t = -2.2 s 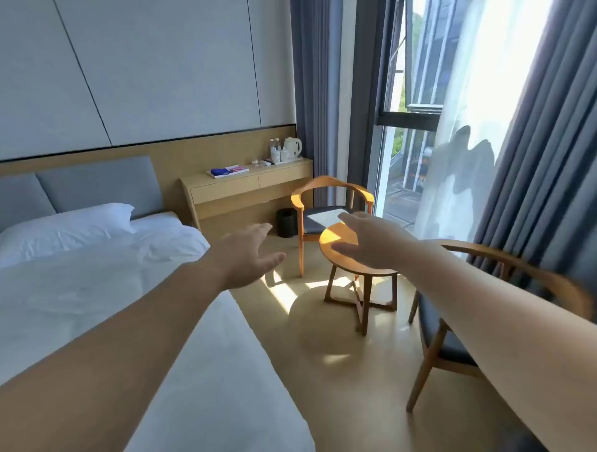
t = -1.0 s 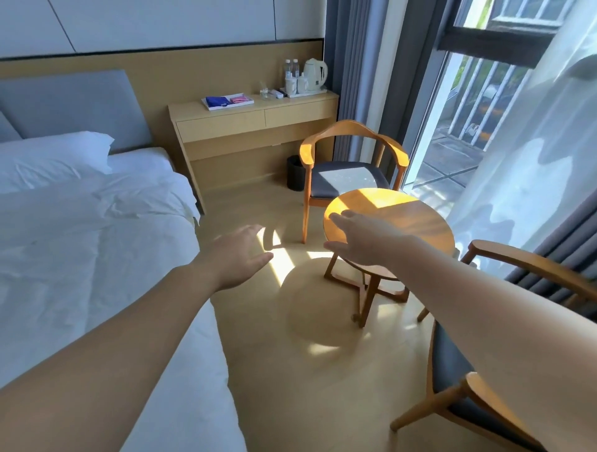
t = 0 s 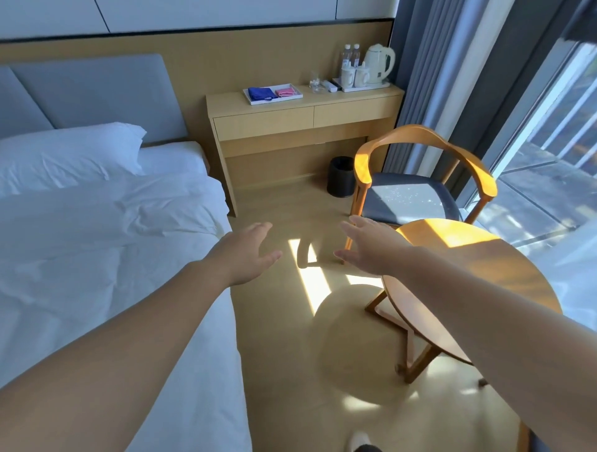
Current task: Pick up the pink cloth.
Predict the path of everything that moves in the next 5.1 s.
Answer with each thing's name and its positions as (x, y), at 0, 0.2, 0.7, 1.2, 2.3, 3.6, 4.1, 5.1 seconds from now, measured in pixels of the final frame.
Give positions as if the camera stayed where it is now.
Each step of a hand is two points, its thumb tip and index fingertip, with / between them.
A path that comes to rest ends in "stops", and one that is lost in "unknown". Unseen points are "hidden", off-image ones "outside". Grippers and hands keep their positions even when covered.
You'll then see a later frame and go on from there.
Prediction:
pink cloth: (285, 92) (285, 92) (285, 92) (285, 92) (285, 92) (285, 92) (285, 92) (274, 75)
left hand: (280, 249)/(268, 219) (287, 230)/(275, 203) (307, 176)/(293, 160) (289, 150)/(277, 139) (267, 101)/(260, 96) (255, 77)/(252, 75) (262, 78)/(259, 76) (268, 62)/(269, 62)
right hand: (334, 251)/(337, 223) (335, 231)/(336, 207) (341, 176)/(339, 158) (320, 147)/(320, 134) (293, 103)/(296, 96) (276, 82)/(280, 79) (279, 90)/(279, 86) (269, 64)/(270, 65)

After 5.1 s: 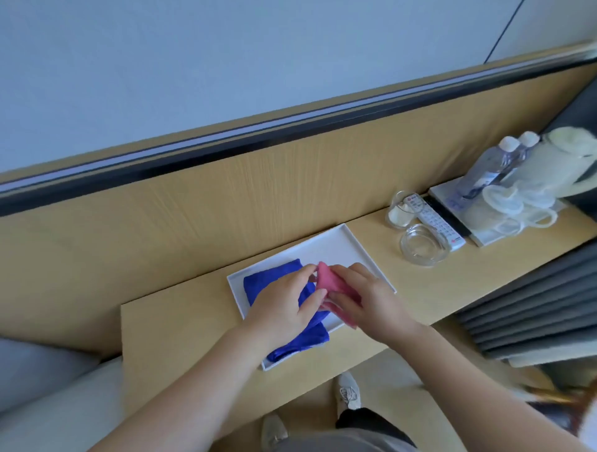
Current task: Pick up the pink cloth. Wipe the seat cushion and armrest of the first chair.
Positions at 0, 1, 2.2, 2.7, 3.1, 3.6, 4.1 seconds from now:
pink cloth: (335, 289) outside outside outside outside outside outside
left hand: (325, 288)/(321, 263) outside outside outside outside outside/(587, 435) outside/(592, 436)
right hand: (328, 292)/(325, 273) outside outside outside outside outside (555, 449)/(551, 438)

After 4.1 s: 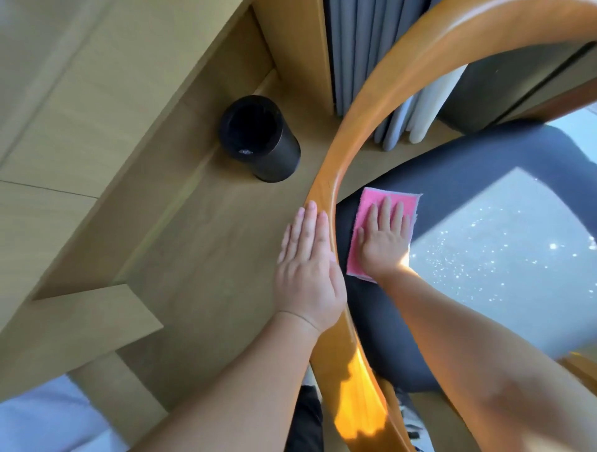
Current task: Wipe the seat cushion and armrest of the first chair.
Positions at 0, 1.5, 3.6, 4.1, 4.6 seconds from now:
pink cloth: (381, 233) (395, 316) (395, 243) (395, 216) (463, 333)
left hand: (329, 248)/(321, 209) (338, 260)/(341, 220) unknown
right hand: (362, 230)/(376, 216) (368, 318)/(366, 289) (376, 245)/(381, 220) (373, 215)/(381, 191) (441, 324)/(454, 298)

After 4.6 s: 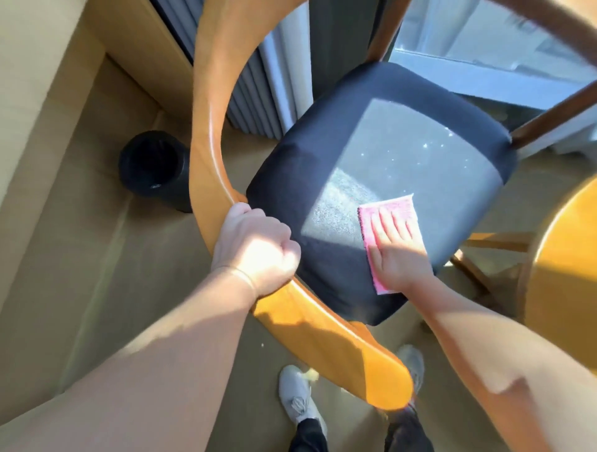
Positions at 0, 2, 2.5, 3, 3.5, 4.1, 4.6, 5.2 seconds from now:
pink cloth: (393, 243) (359, 174) (433, 235) (438, 250) (436, 249) (361, 172) (323, 128) (318, 139)
right hand: (373, 244)/(374, 219) (339, 186)/(351, 182) (417, 223)/(435, 206) (424, 235)/(445, 222) (430, 234)/(435, 229) (358, 157)/(362, 155) (315, 110)/(318, 117) (298, 128)/(304, 118)

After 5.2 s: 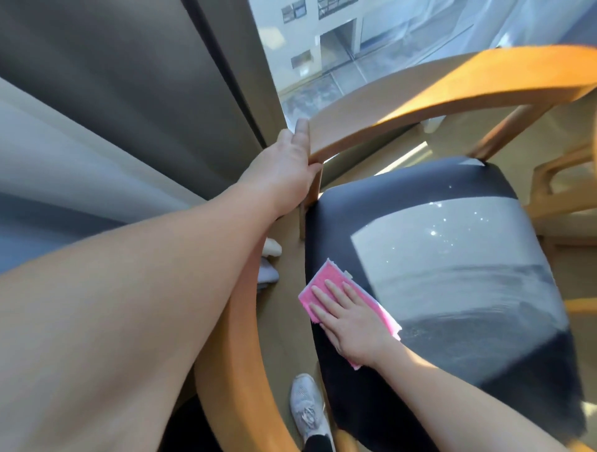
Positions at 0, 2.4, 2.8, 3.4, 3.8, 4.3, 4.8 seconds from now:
pink cloth: (346, 311) (387, 199) (409, 231) (448, 288) (430, 233) (424, 189) (484, 237)
left hand: (319, 159)/(306, 114) (380, 126)/(360, 70) unknown
right hand: (324, 322)/(313, 302) (363, 185)/(366, 179) unknown

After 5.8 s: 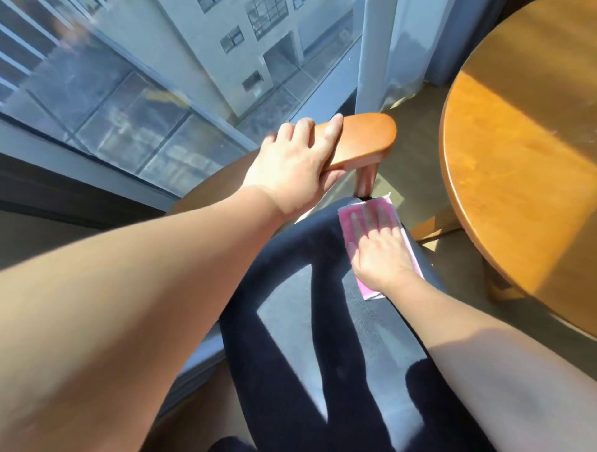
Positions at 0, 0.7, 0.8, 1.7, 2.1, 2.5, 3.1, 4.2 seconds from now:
pink cloth: (378, 247) (403, 262) (417, 281) (481, 417) outside hidden hidden hidden
left hand: (339, 167)/(331, 113) (340, 167)/(333, 112) (340, 168)/(329, 115) (263, 363)/(277, 337) outside unknown
right hand: (356, 243)/(360, 220) (387, 250)/(405, 233) (406, 269)/(428, 248) (510, 425)/(494, 391) outside/(474, 437) unknown

